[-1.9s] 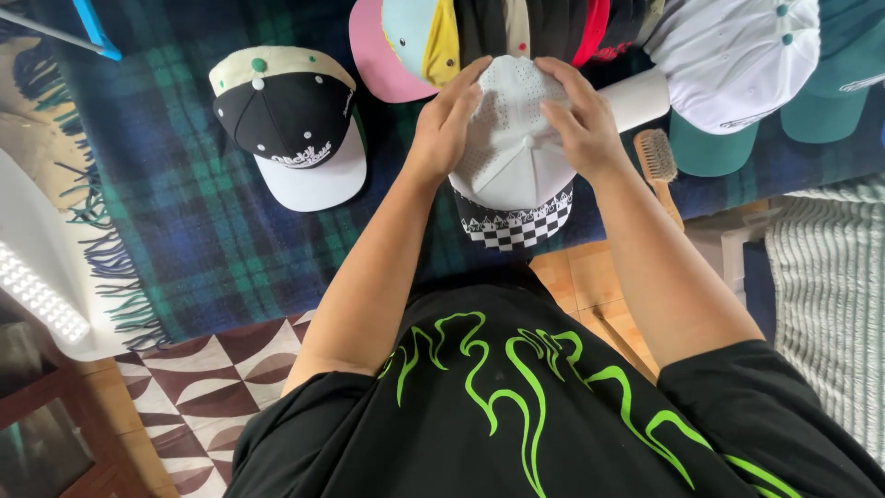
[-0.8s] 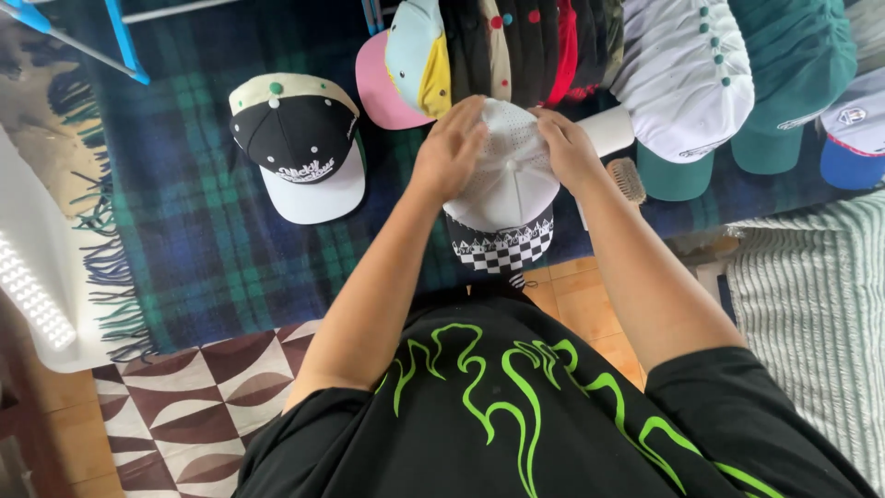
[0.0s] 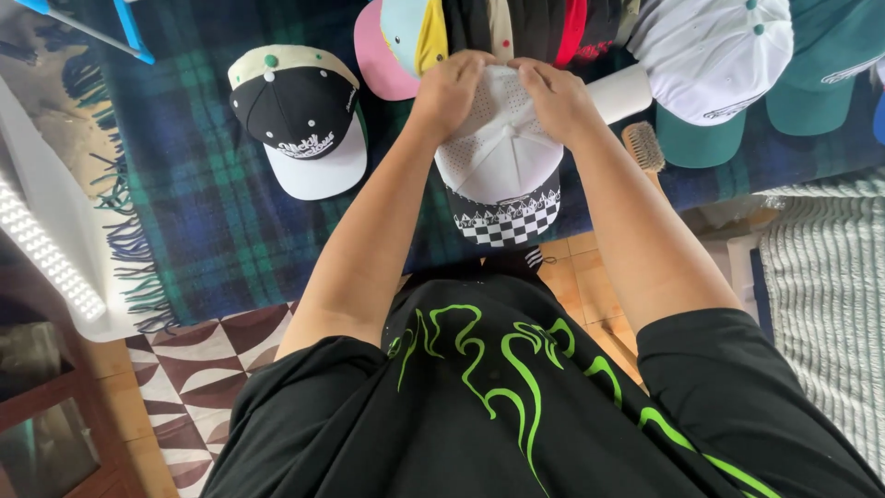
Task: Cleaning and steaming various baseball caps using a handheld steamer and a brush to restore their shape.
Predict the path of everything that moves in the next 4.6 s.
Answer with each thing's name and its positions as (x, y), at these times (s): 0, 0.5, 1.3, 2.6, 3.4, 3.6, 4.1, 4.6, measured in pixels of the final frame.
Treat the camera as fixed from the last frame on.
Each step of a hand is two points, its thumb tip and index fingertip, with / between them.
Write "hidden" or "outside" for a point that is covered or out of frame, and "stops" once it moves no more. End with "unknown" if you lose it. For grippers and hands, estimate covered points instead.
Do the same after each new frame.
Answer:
wooden brush: (646, 155) (646, 155) (646, 155) (646, 155) (662, 165) (632, 194) (560, 216) (465, 207)
left hand: (476, 59)/(494, 62) (457, 75)/(468, 79) (452, 80)/(466, 75) (480, 227)/(460, 224) (491, 228)/(459, 218) (542, 220)/(487, 206) (437, 231)/(445, 214) (415, 224)/(464, 211)
right hand: (526, 66)/(511, 67) (527, 62)/(506, 65) (527, 61)/(507, 61) (618, 179)/(609, 163) (685, 196)/(673, 188) (658, 227)/(648, 212) (590, 236)/(583, 219) (487, 228)/(489, 217)

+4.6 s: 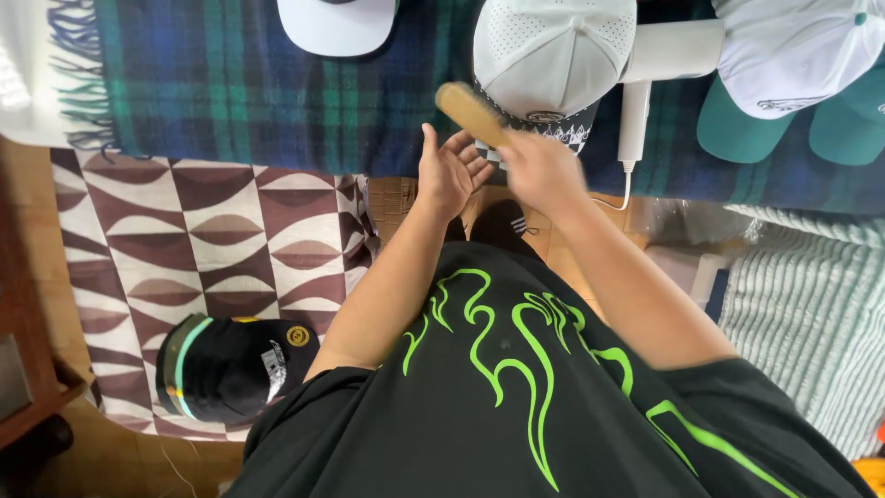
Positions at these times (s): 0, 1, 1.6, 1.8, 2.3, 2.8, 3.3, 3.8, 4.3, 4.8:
white cap with checkered brim: (550, 66) (541, 75) (540, 75) (532, 67) (540, 69) stops
wooden brush: (481, 122) (494, 168) (553, 185) (606, 105) (561, 237) (631, 70) (522, 165) (644, 43) (645, 70) (581, 66)
left hand: (422, 123)/(478, 128) (421, 105)/(473, 128) (509, 123)/(502, 122) (495, 120)/(488, 114) (502, 121)/(496, 113) (500, 121)/(494, 116) (489, 125)/(487, 113) (489, 123)/(489, 114) stops
right hand: (501, 148)/(505, 139) (509, 191)/(516, 188) (551, 219)/(575, 195) (595, 126)/(614, 114) (555, 272)/(576, 246) (627, 97)/(644, 82) (523, 210)/(539, 173) (622, 97)/(652, 57) (624, 123)/(662, 83) (600, 113)/(615, 141)

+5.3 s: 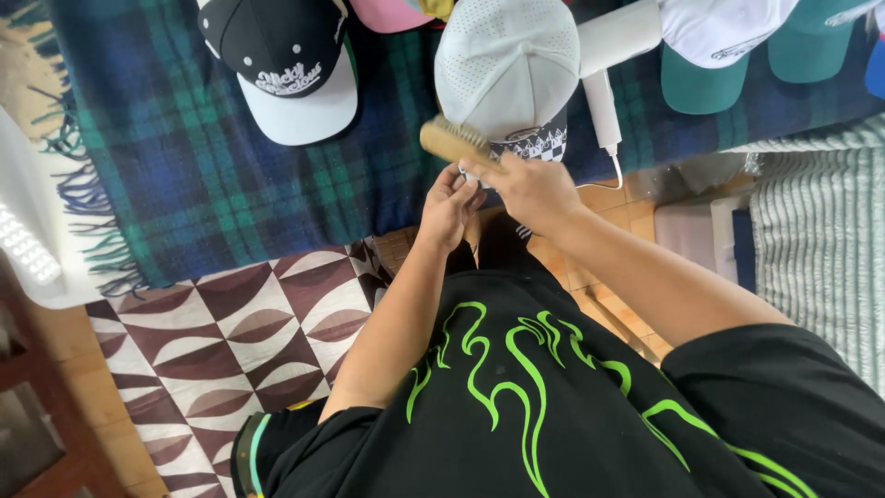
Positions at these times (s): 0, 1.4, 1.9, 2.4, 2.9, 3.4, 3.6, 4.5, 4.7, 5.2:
white cap with checkered brim: (507, 76) (510, 92) (500, 90) (502, 96) (509, 78) (523, 59) (541, 43) (556, 39) stops
wooden brush: (465, 149) (539, 105) (457, 78) (476, 12) outside (642, 19) (588, 17) outside outside outside
left hand: (476, 180)/(472, 163) (478, 178)/(474, 163) (479, 180)/(478, 165) (475, 176)/(475, 161) (478, 174)/(476, 160) (483, 169)/(475, 159) (457, 134)/(446, 119) (516, 63)/(455, 67) (511, 67)/(459, 65) (509, 57)/(459, 59)
right hand: (498, 179)/(476, 170) (567, 146)/(557, 142) (523, 61)/(466, 90) (442, 27)/(423, 25) outside (699, 7)/(661, 10) (635, 29)/(620, 5) outside (609, 8)/outside (622, 28)/outside

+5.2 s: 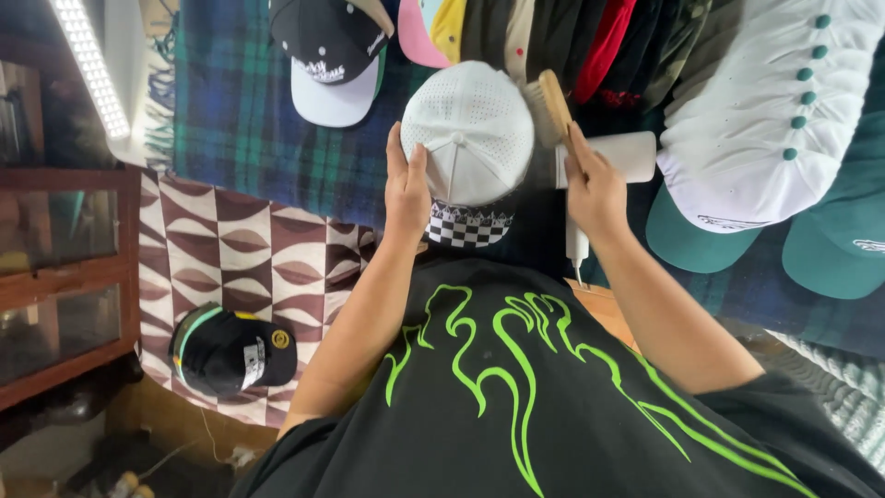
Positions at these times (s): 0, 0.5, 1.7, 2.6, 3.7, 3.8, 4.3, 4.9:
wooden brush: (555, 113) (562, 133) (524, 211) (439, 259) (570, 271) (608, 260) (632, 224) (637, 221)
left hand: (416, 145)/(396, 125) (417, 144)/(399, 124) (416, 209)/(416, 182) (409, 199)/(421, 188) (382, 187)/(418, 205) (380, 191)/(416, 207) (377, 202)/(410, 211) (409, 205)/(424, 222)
right hand: (570, 158)/(572, 127) (565, 183)/(579, 150) (501, 246)/(523, 225) (433, 297)/(438, 272) (551, 305)/(585, 285) (585, 290)/(612, 279) (626, 253)/(636, 245) (581, 217)/(604, 191)

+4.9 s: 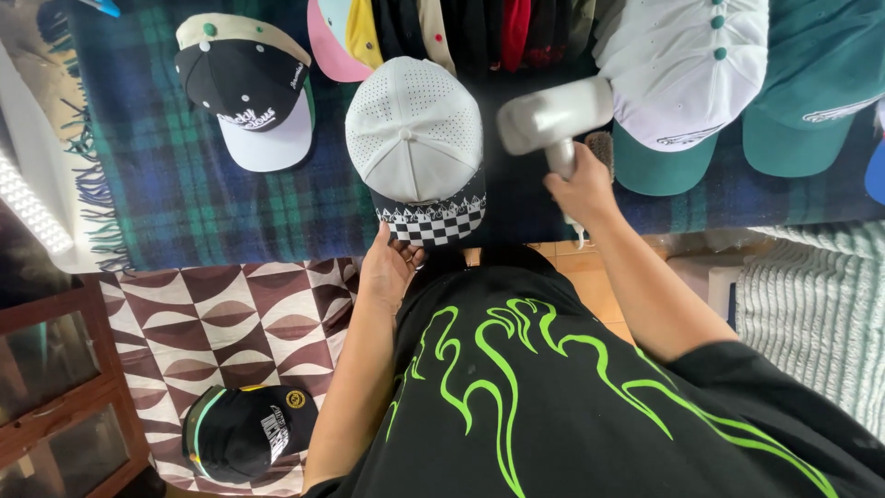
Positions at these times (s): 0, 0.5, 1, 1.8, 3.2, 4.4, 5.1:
white cap with checkered brim: (416, 149) (420, 151) (419, 154) (426, 158) (418, 165) (415, 165) (414, 177)
white handheld steamer: (556, 119) (567, 182) (547, 135) (551, 162) (383, 49) (288, 99) (240, 139)
left hand: (381, 222)/(402, 233) (390, 207)/(368, 189) (405, 110)/(392, 80) (397, 113)/(379, 85) (350, 155)/(344, 130) (395, 217)/(361, 184) (399, 253)/(378, 209)
right hand: (550, 179)/(563, 148) (554, 214)/(554, 200) (540, 165)/(541, 170) (542, 187)/(545, 198) (413, 83)/(411, 19) (367, 129)/(337, 76) (276, 137)/(264, 110)

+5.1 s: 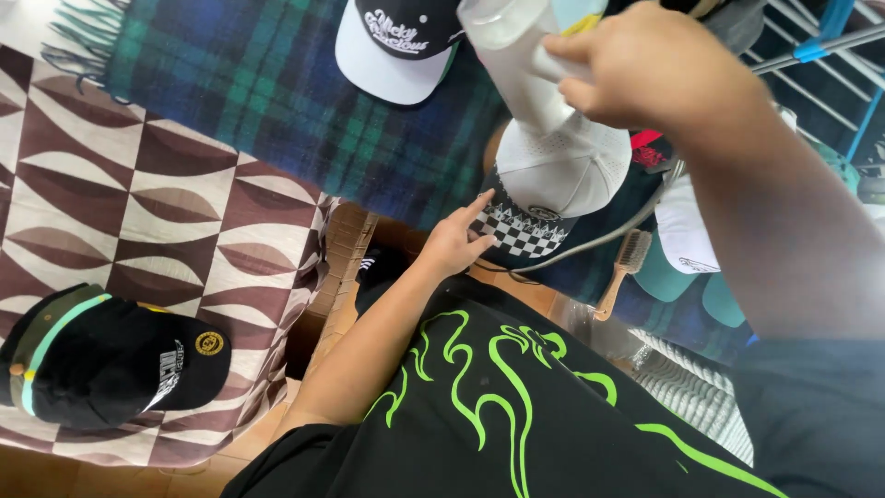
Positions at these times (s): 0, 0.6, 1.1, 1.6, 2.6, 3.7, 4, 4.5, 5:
white cap with checkered brim: (556, 183) (539, 191) (553, 167) (554, 175) (563, 175) (558, 175) (564, 175) (559, 173) (552, 175)
white handheld steamer: (523, 58) (428, 124) (510, 43) (598, 40) (670, 155) (663, 199) (640, 222) (636, 245) (621, 260)
left hand: (493, 238)/(493, 189) (494, 252)/(485, 196) (494, 253)/(476, 195) (491, 244)/(470, 193) (528, 208)/(497, 166) (523, 210)/(494, 167) (529, 213)/(499, 168) (523, 210)/(494, 167) (501, 212)/(488, 171)
right hand: (575, 84)/(547, 50) (471, 131)/(453, 134) (543, 27)/(555, 23) (712, 8)/(717, 13) (676, 207)/(693, 181) (654, 251)/(677, 226) (619, 270)/(625, 252) (608, 295)/(617, 275) (575, 302)/(586, 288)

